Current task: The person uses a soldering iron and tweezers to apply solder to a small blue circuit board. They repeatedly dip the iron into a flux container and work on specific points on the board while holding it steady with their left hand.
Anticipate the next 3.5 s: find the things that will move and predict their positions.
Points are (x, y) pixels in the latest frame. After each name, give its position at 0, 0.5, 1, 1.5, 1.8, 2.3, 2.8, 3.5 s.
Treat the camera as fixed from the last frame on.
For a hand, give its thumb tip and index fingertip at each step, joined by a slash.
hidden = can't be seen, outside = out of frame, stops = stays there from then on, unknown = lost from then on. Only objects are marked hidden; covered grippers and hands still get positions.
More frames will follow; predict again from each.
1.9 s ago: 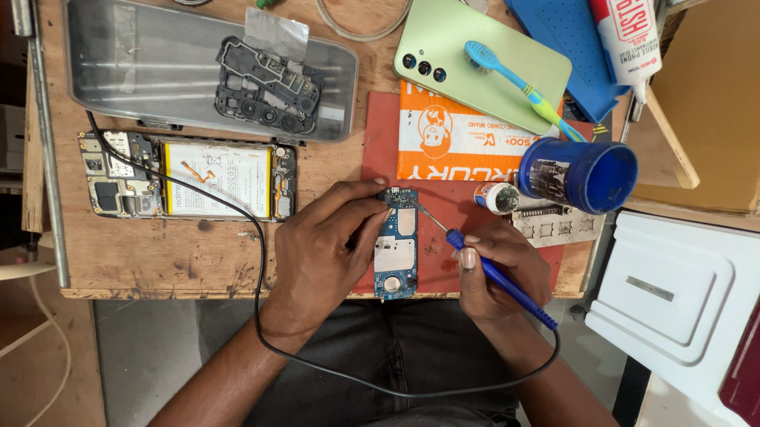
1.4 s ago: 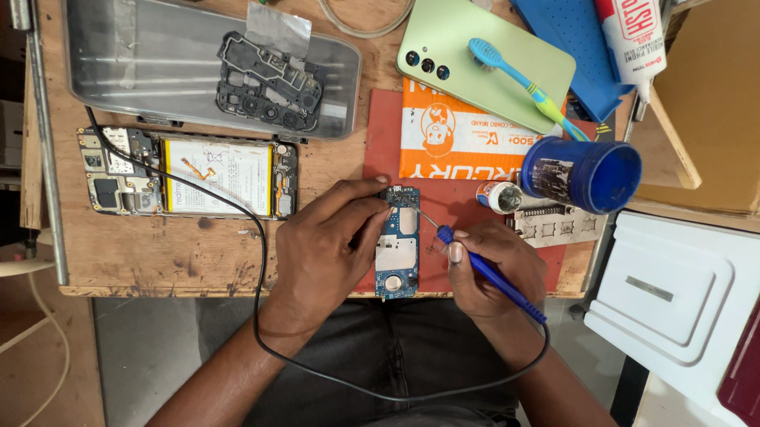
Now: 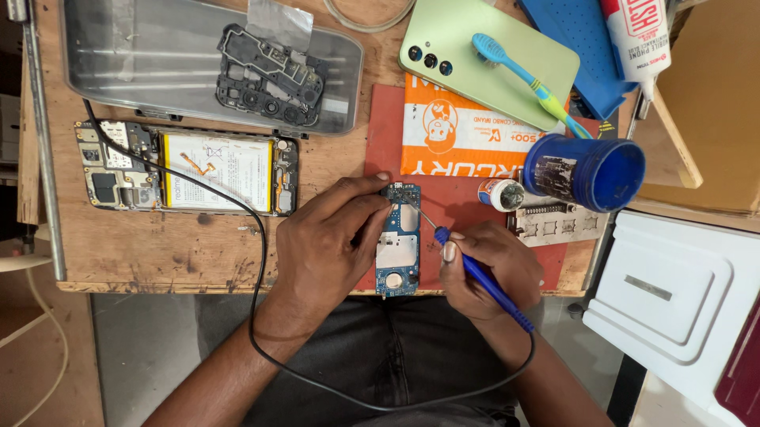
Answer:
blue soldering iron: (468, 262) (467, 262) (466, 262) (466, 264) (475, 265) (483, 262) stops
right hand: (451, 235)/(464, 233) (449, 237)/(465, 236) (450, 237)/(461, 235) (449, 238)/(463, 236) (457, 243)/(471, 240) (464, 239)/(480, 238) stops

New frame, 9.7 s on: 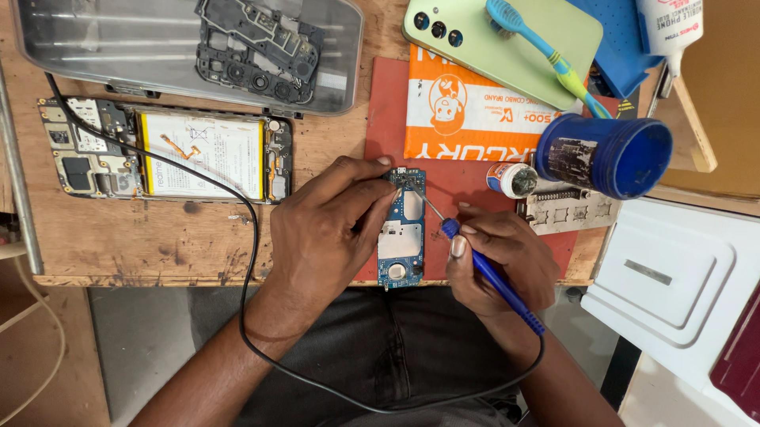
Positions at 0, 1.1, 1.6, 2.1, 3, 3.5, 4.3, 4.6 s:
blue soldering iron: (475, 254) (499, 252) (687, 283) (621, 229) (660, 253) (640, 238) (652, 264) (652, 288)
right hand: (456, 228)/(473, 233) (483, 232)/(497, 226) (670, 271)/(666, 248) (594, 203)/(594, 208) (651, 230)/(633, 228) (626, 214)/(613, 215) (664, 279)/(634, 256) (663, 304)/(636, 280)

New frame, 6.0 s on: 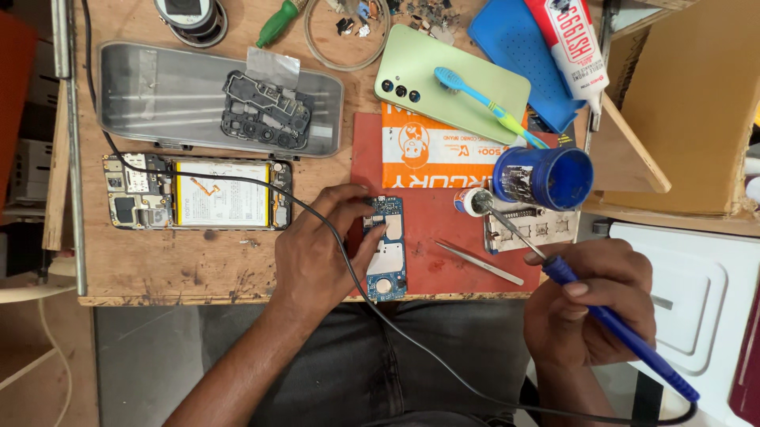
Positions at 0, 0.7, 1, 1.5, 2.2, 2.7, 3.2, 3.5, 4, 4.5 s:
blue soldering iron: (590, 305) (568, 328) (560, 329) (411, 337) (429, 324) (471, 354) (401, 341) (403, 325) stops
metal tweezers: (482, 263) (482, 263) (482, 263) (482, 263) (483, 268) (491, 267) (602, 331) (503, 286) (476, 277) (475, 275)
left hand: (380, 231)/(367, 212) (386, 246)/(355, 195) (382, 265)/(341, 206) (426, 397)/(424, 340) (419, 367)/(420, 347) (448, 396)/(453, 356) (383, 376)/(376, 368) (386, 354)/(383, 352) (384, 353)/(380, 355) (381, 348)/(374, 352)
right hand: (573, 310)/(573, 284) (550, 301)/(570, 299) (540, 312)/(558, 310) (422, 376)/(420, 349) (495, 294)/(505, 282) (505, 284)/(514, 276) (613, 275)/(602, 265) (506, 297)/(494, 268) (482, 288)/(474, 269) (484, 286)/(476, 272)

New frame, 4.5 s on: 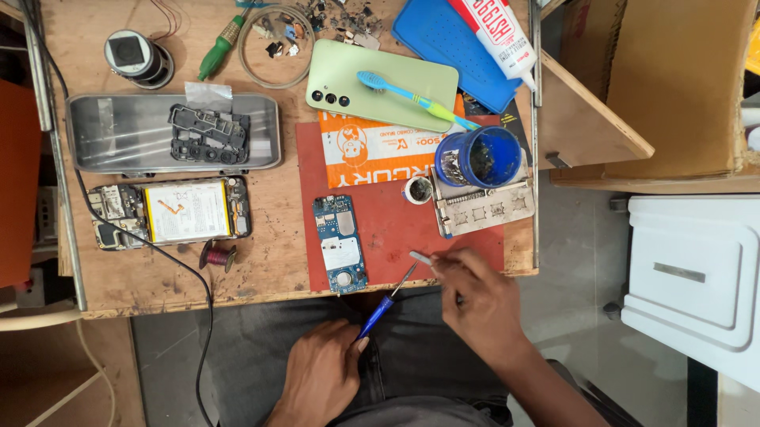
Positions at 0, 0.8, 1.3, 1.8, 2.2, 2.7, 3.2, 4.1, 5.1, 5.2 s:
metal tweezers: (431, 262) (430, 265) (425, 273) (422, 275) (432, 264) (422, 277) (422, 272) (433, 264) (432, 261) (424, 272)
left hand: (359, 342)/(352, 348) (367, 345)/(360, 349) (364, 343)/(368, 352) (362, 340)/(369, 349) (363, 341)/(374, 343) (362, 345)/(371, 345) (364, 347)/(358, 347) (369, 349)/(351, 346) stops

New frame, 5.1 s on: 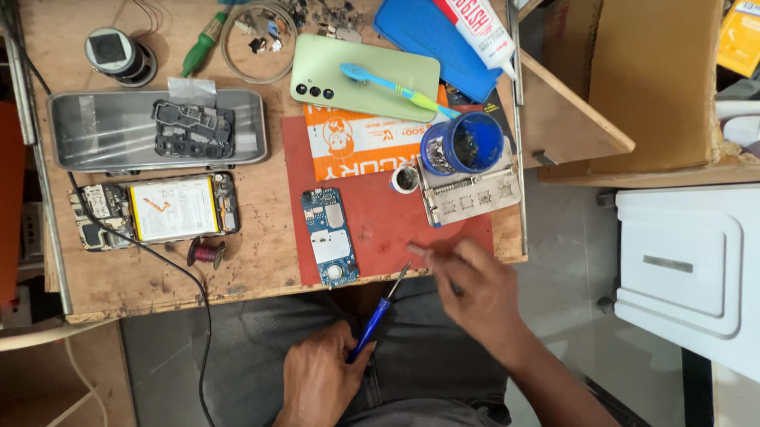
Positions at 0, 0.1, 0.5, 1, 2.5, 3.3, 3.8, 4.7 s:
metal tweezers: (427, 254) (420, 265) (425, 261) (421, 268) (425, 269) (427, 264) stops

